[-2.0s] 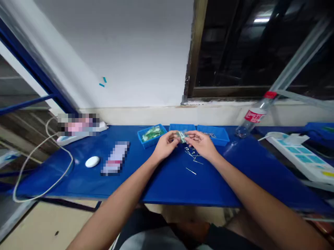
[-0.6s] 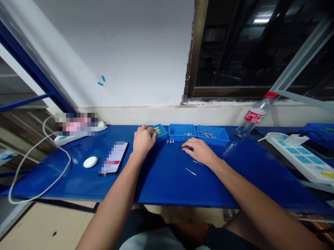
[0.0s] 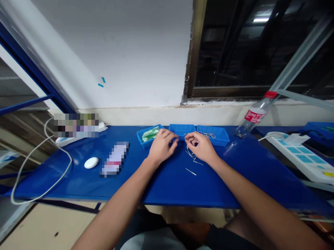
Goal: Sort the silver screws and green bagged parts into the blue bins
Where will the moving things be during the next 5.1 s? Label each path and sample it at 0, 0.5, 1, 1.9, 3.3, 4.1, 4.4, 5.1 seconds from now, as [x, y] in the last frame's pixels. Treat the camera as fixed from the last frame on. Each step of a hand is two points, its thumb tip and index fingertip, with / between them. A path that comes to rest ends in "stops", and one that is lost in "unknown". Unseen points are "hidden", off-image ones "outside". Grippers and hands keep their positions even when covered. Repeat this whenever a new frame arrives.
right hand: [187, 142]/[186, 140] [186, 141]/[185, 138] [187, 143]/[183, 140] [185, 143]/[183, 143] [185, 145]/[182, 143] [184, 145]/[181, 141] [192, 135]/[188, 133] [191, 136]/[188, 135]

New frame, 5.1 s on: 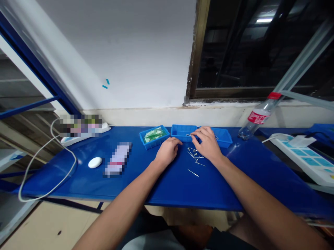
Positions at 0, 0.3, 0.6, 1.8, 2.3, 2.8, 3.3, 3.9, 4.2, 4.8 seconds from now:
left hand: [175, 147]/[183, 145] [175, 146]/[183, 145] [176, 146]/[183, 144] [187, 144]/[188, 144] [182, 147]/[186, 145] [186, 144]/[187, 145] [183, 146]/[185, 143] [184, 144]/[183, 138] [184, 143]/[182, 136] [196, 163]/[199, 151]
right hand: [193, 137]/[190, 136] [191, 138]/[189, 137] [191, 139]/[188, 138] [188, 144]/[186, 141] [185, 145]/[187, 143] [188, 143]/[186, 141] [187, 144]/[185, 145] [187, 143]/[184, 139] [188, 143]/[184, 141] [200, 134]/[195, 130]

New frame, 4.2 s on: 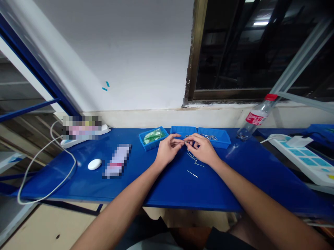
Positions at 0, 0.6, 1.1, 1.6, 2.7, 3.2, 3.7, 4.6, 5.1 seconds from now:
bunch of thin silver screws: [194, 158] [194, 158] [194, 158] [194, 158] [198, 155] hidden hidden hidden [180, 150]
left hand: [183, 144]/[181, 137] [195, 164]/[198, 153] [178, 146]/[181, 145] [179, 149]/[185, 148] [207, 180]/[206, 154] [217, 172]/[213, 151] [218, 169]/[218, 153] [189, 157]/[194, 155] [214, 166]/[215, 158]
right hand: [187, 144]/[184, 142] [199, 135]/[195, 132] [194, 138]/[192, 136] [195, 137]/[192, 132] [196, 135]/[193, 132] [196, 135]/[193, 133] [197, 135]/[193, 133] [196, 135]/[193, 135] [203, 131]/[199, 132]

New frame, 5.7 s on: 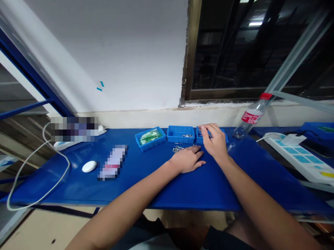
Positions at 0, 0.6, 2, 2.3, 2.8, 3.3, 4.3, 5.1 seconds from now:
bunch of thin silver screws: [177, 149] [180, 144] [181, 154] [181, 154] [181, 154] [182, 154] [181, 154] [181, 156]
left hand: [206, 164]/[204, 153] [196, 155]/[194, 153] [186, 144]/[187, 139] [187, 141]/[186, 135] [184, 144]/[185, 130] [187, 147]/[190, 134] [186, 140]/[189, 139] [183, 150]/[187, 150]
right hand: [203, 129]/[198, 130] [199, 131]/[196, 133] [190, 144]/[190, 143] [192, 144]/[188, 141] [186, 143]/[185, 143] [191, 144]/[190, 145] [187, 140]/[188, 142] [198, 129]/[196, 135]

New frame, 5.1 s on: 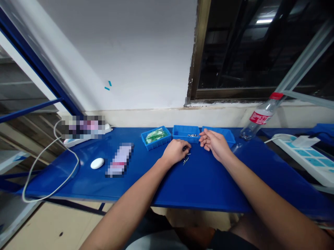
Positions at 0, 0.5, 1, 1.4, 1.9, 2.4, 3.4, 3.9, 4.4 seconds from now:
left hand: [187, 150]/[192, 149] [190, 143]/[193, 141] [191, 143]/[190, 137] [193, 142]/[190, 137] [192, 142]/[190, 137] [192, 140]/[191, 135] [190, 147]/[191, 129] [191, 139]/[187, 129] [194, 142]/[193, 132]
right hand: [204, 129]/[201, 135] [193, 141]/[191, 140] [193, 146]/[192, 142] [193, 145]/[193, 140] [191, 145]/[192, 140] [195, 142]/[195, 138] [196, 143]/[195, 144] [190, 142]/[190, 143] [191, 143]/[191, 143]

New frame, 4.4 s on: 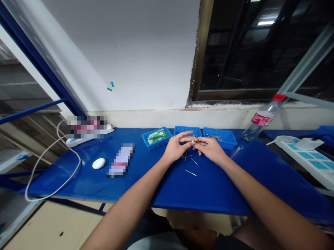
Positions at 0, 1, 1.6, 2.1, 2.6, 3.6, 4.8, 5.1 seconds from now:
left hand: [195, 144]/[194, 133] [195, 143]/[195, 135] [199, 158]/[197, 150] [191, 152]/[194, 150] [188, 150]/[193, 149] [190, 141]/[191, 134] [188, 144]/[188, 132] [190, 146]/[192, 134]
right hand: [193, 144]/[192, 144] [194, 140]/[191, 142] [198, 137]/[197, 140] [205, 132]/[204, 141] [199, 134]/[198, 143] [190, 146]/[190, 142] [192, 144]/[191, 143] [192, 145]/[192, 146]

